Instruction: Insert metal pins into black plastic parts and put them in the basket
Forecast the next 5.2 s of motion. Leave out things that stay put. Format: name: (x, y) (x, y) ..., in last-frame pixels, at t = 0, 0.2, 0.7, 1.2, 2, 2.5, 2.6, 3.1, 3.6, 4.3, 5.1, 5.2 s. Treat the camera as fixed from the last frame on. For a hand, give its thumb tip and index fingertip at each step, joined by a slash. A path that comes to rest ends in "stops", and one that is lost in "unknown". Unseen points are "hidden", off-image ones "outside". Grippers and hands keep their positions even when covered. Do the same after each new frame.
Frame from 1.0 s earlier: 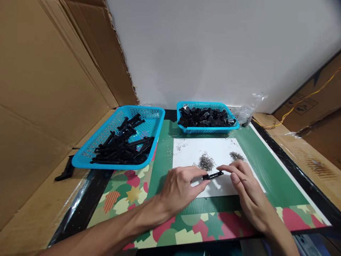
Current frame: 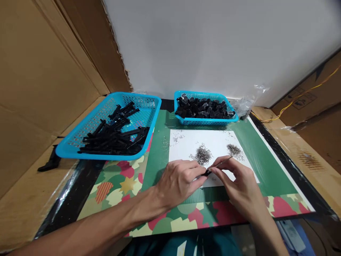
black plastic part: (207, 173) (207, 174) (209, 174) (209, 165) (173, 98) hidden hidden hidden hidden hidden hidden hidden
black plastic part: hidden hidden hidden hidden hidden hidden hidden hidden hidden (205, 160) (200, 168) (200, 170)
thin metal tool: (221, 164) (222, 162) (220, 166) (244, 164) hidden hidden hidden (242, 178) (246, 172) (216, 174) (227, 174) (224, 173)
left hand: (205, 176)/(204, 175) (205, 176)/(203, 177) (207, 178)/(202, 180) (202, 170)/(203, 165) (177, 102)/(175, 101) (156, 98)/(156, 100) (146, 107)/(142, 108) (135, 139)/(135, 132) (125, 107)/(129, 98) (213, 150)/(214, 148) (218, 172)/(213, 168) (220, 178)/(213, 173)
right hand: (213, 167)/(213, 171) (213, 168)/(212, 172) (214, 170)/(211, 174) (230, 168)/(227, 168) unknown

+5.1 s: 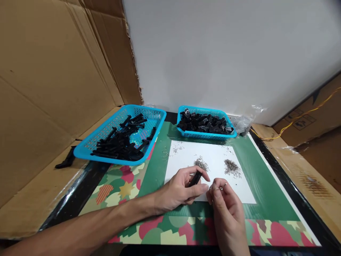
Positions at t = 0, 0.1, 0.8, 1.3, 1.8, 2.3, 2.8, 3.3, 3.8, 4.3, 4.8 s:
black plastic part: (194, 179) (194, 181) (195, 181) (197, 178) (195, 176) (207, 182) (207, 186) (208, 190) (208, 190) (209, 189) (206, 192)
thin metal tool: (220, 188) (217, 187) (216, 197) (235, 205) (234, 205) (237, 206) (235, 199) (225, 191) (225, 196) (224, 197) (235, 184)
left hand: (210, 184)/(208, 181) (212, 191)/(208, 185) (212, 196)/(203, 192) (210, 195)/(211, 185) (209, 187)/(205, 168) (215, 198)/(215, 191) (209, 194)/(213, 182) (212, 203)/(212, 192) (215, 199)/(213, 195) (214, 199)/(214, 194) (213, 201)/(214, 198)
right hand: (216, 187)/(213, 193) (213, 186)/(210, 191) (210, 188)/(207, 194) (220, 187)/(217, 191) (220, 186)/(217, 191) (225, 188)/(222, 193) (220, 187)/(221, 195) (216, 187)/(217, 194) (216, 188)/(218, 195) (217, 191)/(217, 195) (229, 181)/(225, 180)

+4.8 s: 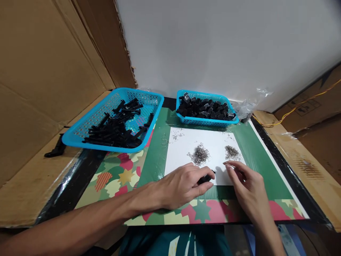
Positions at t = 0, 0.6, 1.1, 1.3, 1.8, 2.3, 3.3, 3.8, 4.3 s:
black plastic part: (206, 178) (200, 152) (204, 157) (203, 157) (202, 157) (207, 167) (210, 179) stops
thin metal tool: (234, 169) (214, 162) (214, 176) (213, 179) (215, 180) (236, 180) (226, 181) (226, 184) (242, 176)
left hand: (213, 185)/(214, 183) (207, 167)/(207, 166) (210, 168)/(208, 171) (210, 167)/(207, 172) (208, 168)/(206, 173) (207, 176)/(210, 160) (211, 191)/(213, 182) (211, 189)/(212, 183) (213, 188)/(211, 185)
right hand: (228, 167)/(224, 166) (214, 162)/(212, 166) (215, 172)/(209, 173) (212, 173)/(207, 174) (208, 173)/(206, 176) (223, 172)/(224, 178) (218, 180)/(220, 183) (216, 175)/(220, 185) (233, 171)/(221, 165)

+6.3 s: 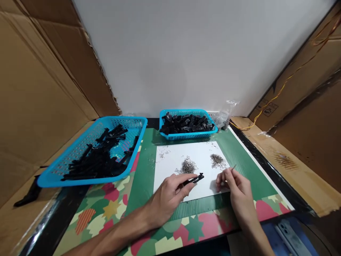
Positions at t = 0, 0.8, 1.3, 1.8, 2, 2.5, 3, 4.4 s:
black plastic part: (193, 180) (192, 179) (184, 164) (183, 165) (183, 164) (185, 167) (188, 168) (175, 159)
thin metal tool: (229, 174) (226, 170) (202, 169) (201, 168) (200, 169) (205, 174) (203, 183) (193, 182)
left hand: (195, 183)/(198, 177) (194, 185)/(200, 185) (186, 171)/(191, 169) (187, 174)/(194, 175) (187, 175)/(193, 176) (193, 181)/(196, 180) (193, 182)/(195, 183) (180, 166)/(182, 170)
right hand: (223, 169)/(220, 182) (220, 169)/(221, 173) (199, 169)/(198, 170) (199, 169)/(198, 173) (198, 170)/(198, 173) (199, 174)/(201, 179) (194, 180)/(194, 185) (191, 183)/(190, 184)

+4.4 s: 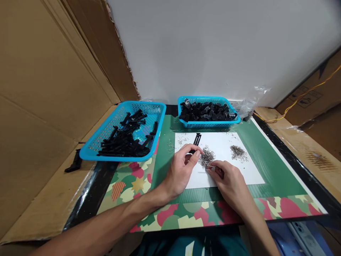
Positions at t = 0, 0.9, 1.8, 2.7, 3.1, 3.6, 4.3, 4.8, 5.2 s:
black plastic part: (196, 144) (205, 153) (209, 153) (213, 158) (214, 159) (216, 162) (222, 169) (220, 170) (217, 174)
thin metal tool: (210, 168) (215, 164) (236, 174) (226, 189) (222, 193) (231, 197) (239, 189) (241, 179) (241, 173)
left hand: (201, 151)/(202, 155) (211, 164)/(212, 167) (211, 167)/(216, 156) (214, 172)/(215, 149) (214, 173)/(218, 148) (216, 180)/(217, 153) (220, 176)/(225, 164) (216, 177)/(216, 170) (215, 181)/(215, 175)
right hand: (209, 168)/(207, 169) (213, 163)/(213, 166) (223, 164)/(221, 164) (217, 172)/(213, 172) (218, 174)/(214, 174) (222, 177)/(214, 178) (225, 175)/(222, 176) (230, 171)/(224, 173) (242, 164)/(235, 163)

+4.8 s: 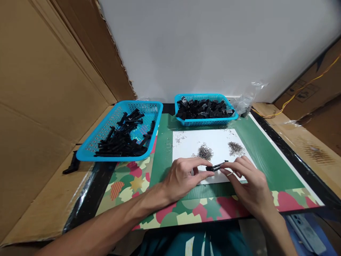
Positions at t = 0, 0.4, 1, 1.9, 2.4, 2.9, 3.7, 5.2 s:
black plastic part: (217, 167) (215, 171) (214, 171) (212, 174) (213, 174) (214, 169) (170, 100) hidden
thin metal tool: (238, 176) (238, 170) (240, 163) (225, 161) (223, 164) (239, 158) (245, 166) (211, 169)
left hand: (214, 174)/(213, 168) (213, 178)/(213, 172) (210, 179)/(210, 176) (211, 179)/(209, 179) (213, 179)/(209, 180) (211, 175)/(210, 171) (175, 101)/(174, 100) (130, 128)/(125, 126)
right hand: (228, 168)/(221, 170) (239, 161)/(233, 160) (235, 165)/(233, 166) (215, 167)/(222, 171) (215, 168)/(219, 171) (229, 160)/(232, 160) (237, 171)/(235, 175) (211, 170)/(210, 174)

